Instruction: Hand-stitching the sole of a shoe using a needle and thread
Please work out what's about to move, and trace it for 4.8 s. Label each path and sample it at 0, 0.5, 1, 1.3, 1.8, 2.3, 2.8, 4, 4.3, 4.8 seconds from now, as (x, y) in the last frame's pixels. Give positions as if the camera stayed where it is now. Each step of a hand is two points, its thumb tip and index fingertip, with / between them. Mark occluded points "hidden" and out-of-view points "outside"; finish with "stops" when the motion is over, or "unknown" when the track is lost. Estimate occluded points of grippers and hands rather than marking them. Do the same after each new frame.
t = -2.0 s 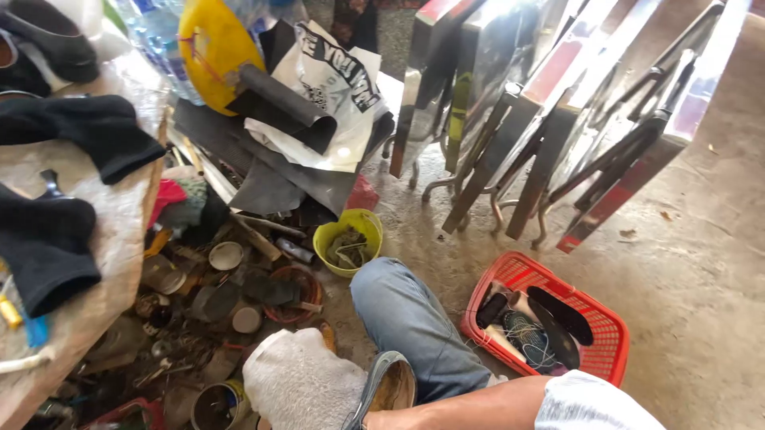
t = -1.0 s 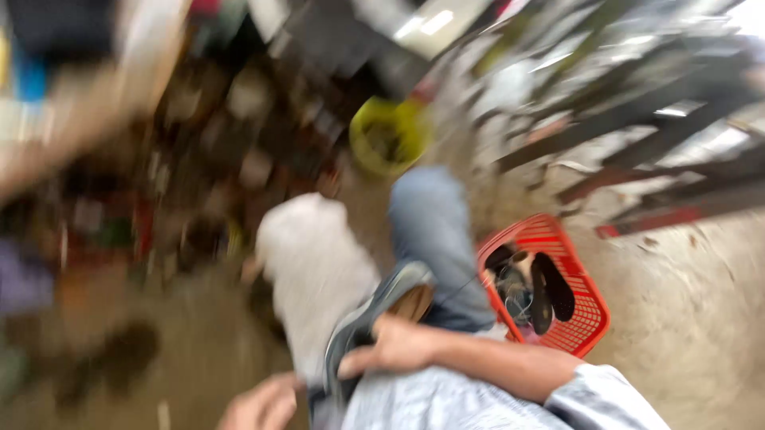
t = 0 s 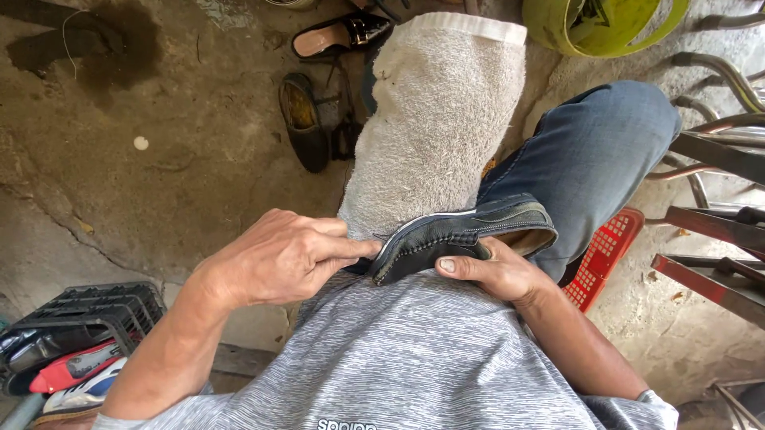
black thread: hidden hidden hidden hidden hidden hidden (365, 239) (381, 236) (386, 233) (381, 239)
left hand: (356, 252)/(384, 249) (376, 255)/(369, 268) (368, 252)/(367, 262) (364, 261)/(374, 248) (368, 264)/(375, 244) (374, 265)/(380, 248) (365, 257)/(389, 248) (374, 271)/(379, 260) (377, 273)/(382, 257) (383, 275)/(323, 269)
right hand: (426, 261)/(421, 260) (430, 254)/(421, 256) (454, 258)/(455, 270) (558, 273)/(550, 258) (554, 253)/(565, 237) (592, 297)/(573, 288) (445, 260)/(442, 266) (474, 252)/(471, 260) (474, 245)/(483, 265) (458, 250)/(464, 260)

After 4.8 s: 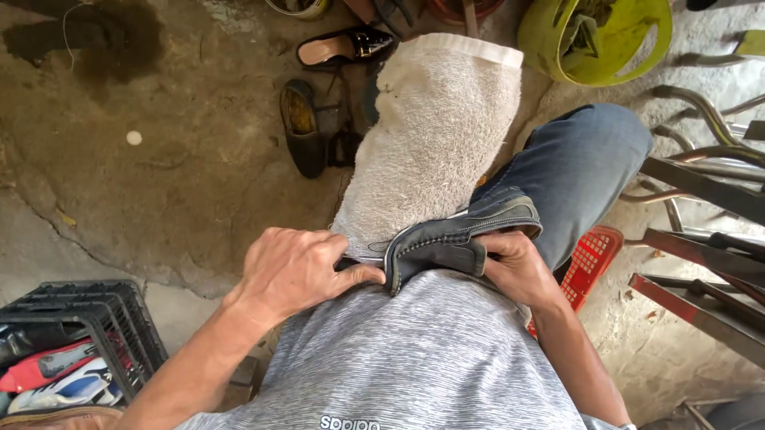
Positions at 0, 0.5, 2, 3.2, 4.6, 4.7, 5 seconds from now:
stitching awl: (356, 260) hidden (371, 256) (357, 266) (309, 264) (325, 269) (361, 265)
black thread: (378, 245) (391, 243) (395, 242) (396, 250) (388, 251) (387, 248) hidden
left hand: (381, 280)/(321, 272) (388, 269)/(368, 270) (370, 269)/(378, 260) (357, 273)/(374, 262) (339, 266)/(335, 261) (359, 264)/(367, 250) (390, 260)/(403, 254)
right hand: (452, 259)/(457, 269) (462, 262)/(474, 273) (510, 257)/(461, 252) (462, 255)/(441, 250) (464, 266)/(456, 255) (474, 275)/(469, 256) (514, 280)/(510, 277)

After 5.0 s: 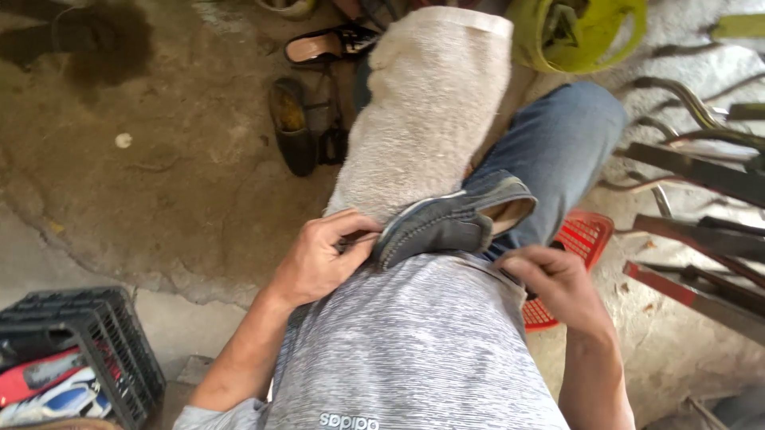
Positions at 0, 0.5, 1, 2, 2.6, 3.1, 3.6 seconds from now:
dark grey loafer shoe: (452, 222) (480, 226) (566, 267) (595, 277) (493, 222) (482, 202) (475, 217)
stitching awl: (347, 242) (373, 255) (528, 269) (570, 327) (410, 259) (377, 246) hidden
black thread: hidden hidden hidden (582, 291) hidden hidden (574, 221)
left hand: (376, 237)/(388, 231) (413, 257)/(419, 257) (572, 264)/(584, 260) (555, 341)/(599, 327) (389, 275)/(421, 251) (396, 247)/(412, 230) (385, 236)/(393, 218)
right hand: (502, 257)/(498, 255) (467, 307)/(514, 239) (520, 317)/(607, 267) (561, 335)/(638, 292) (436, 271)/(450, 225) (429, 248)/(417, 211) (578, 217)/(584, 213)

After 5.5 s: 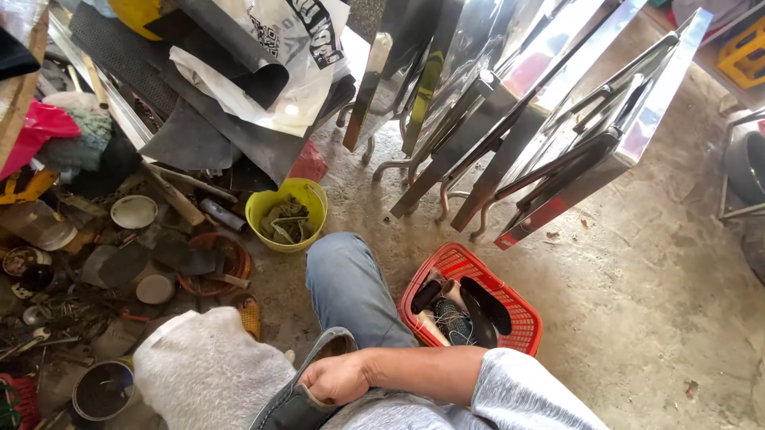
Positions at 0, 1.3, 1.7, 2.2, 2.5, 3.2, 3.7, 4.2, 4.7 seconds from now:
dark grey loafer shoe: (305, 388) (305, 392) (302, 406) (283, 413) (261, 423) (265, 422) (320, 392) stops
right hand: (300, 414)/(293, 423) (309, 408)/(300, 412) (327, 390)/(312, 395) (320, 392)/(303, 368) outside outside (353, 379)/(354, 357) (416, 277)/(425, 284) (359, 366)/(350, 358)

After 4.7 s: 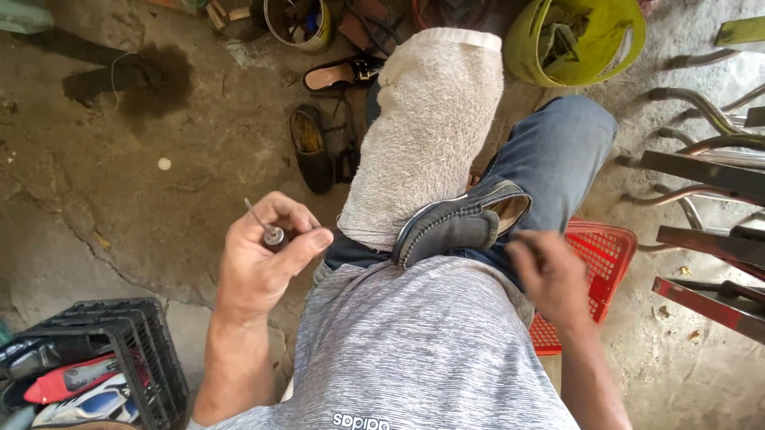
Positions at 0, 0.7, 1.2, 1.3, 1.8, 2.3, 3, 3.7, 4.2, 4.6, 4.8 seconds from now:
dark grey loafer shoe: (460, 225) (463, 223) (470, 232) (474, 239) (504, 248) (482, 242) (452, 225) (462, 219) stops
stitching awl: (271, 234) (356, 230) (341, 247) (358, 242) (423, 272) (399, 270) (130, 233) (351, 234) (278, 216) (361, 253) (369, 255)
black thread: (365, 232) (403, 222) (408, 245) (434, 215) (450, 223) (436, 249) (360, 234) (410, 236) (391, 241) (369, 223) (372, 223)
left hand: (328, 235)/(307, 230) (393, 229)/(379, 225) (381, 241)/(361, 236) (411, 237)/(395, 209) (443, 260)/(460, 270) (427, 277)/(432, 275) (151, 220)/(144, 227) (377, 235)/(387, 204) (315, 225)/(315, 246) (381, 237)/(390, 245) (389, 240)/(394, 249)
right hand: (510, 249)/(512, 237) (403, 303)/(418, 220) (405, 277)/(418, 229) (426, 290)/(450, 227) (469, 312)/(525, 234) (434, 303)/(477, 223) (459, 271)/(481, 209) (523, 234)/(535, 259) (566, 258)/(566, 275) (513, 235)/(533, 253) (512, 220)/(535, 247)

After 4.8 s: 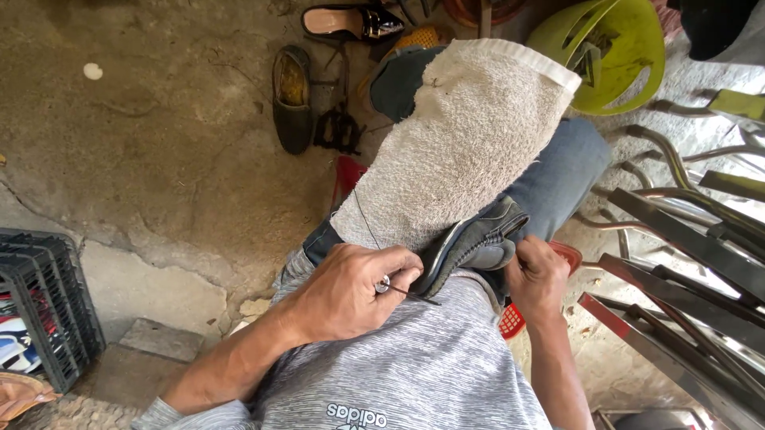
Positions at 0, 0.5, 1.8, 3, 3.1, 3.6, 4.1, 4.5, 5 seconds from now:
dark grey loafer shoe: (471, 245) (471, 245) (570, 313) (495, 219) (494, 217) (492, 213) (499, 219) (463, 226) (456, 218)
stitching awl: (384, 284) (387, 272) (583, 385) (408, 251) (409, 247) (383, 239) hidden hidden hidden
black thread: (366, 220) (363, 209) (392, 207) (392, 207) (392, 207) (392, 207) (392, 207) (526, 283) hidden
left hand: (408, 272)/(412, 282) (418, 265)/(428, 269) (563, 400)/(616, 391) (380, 261)/(419, 245) (383, 259)/(422, 242) (394, 258)/(422, 237) (413, 235)/(397, 241) (396, 223)/(404, 214) (409, 226)/(420, 221)
right hand: (505, 242)/(520, 272) (512, 231)/(523, 244) (575, 391)/(640, 344) (440, 270)/(452, 218) (444, 261)/(450, 216) (450, 244)/(444, 210) (450, 246)/(445, 210) (617, 330)/(612, 323) (509, 280)/(511, 278)

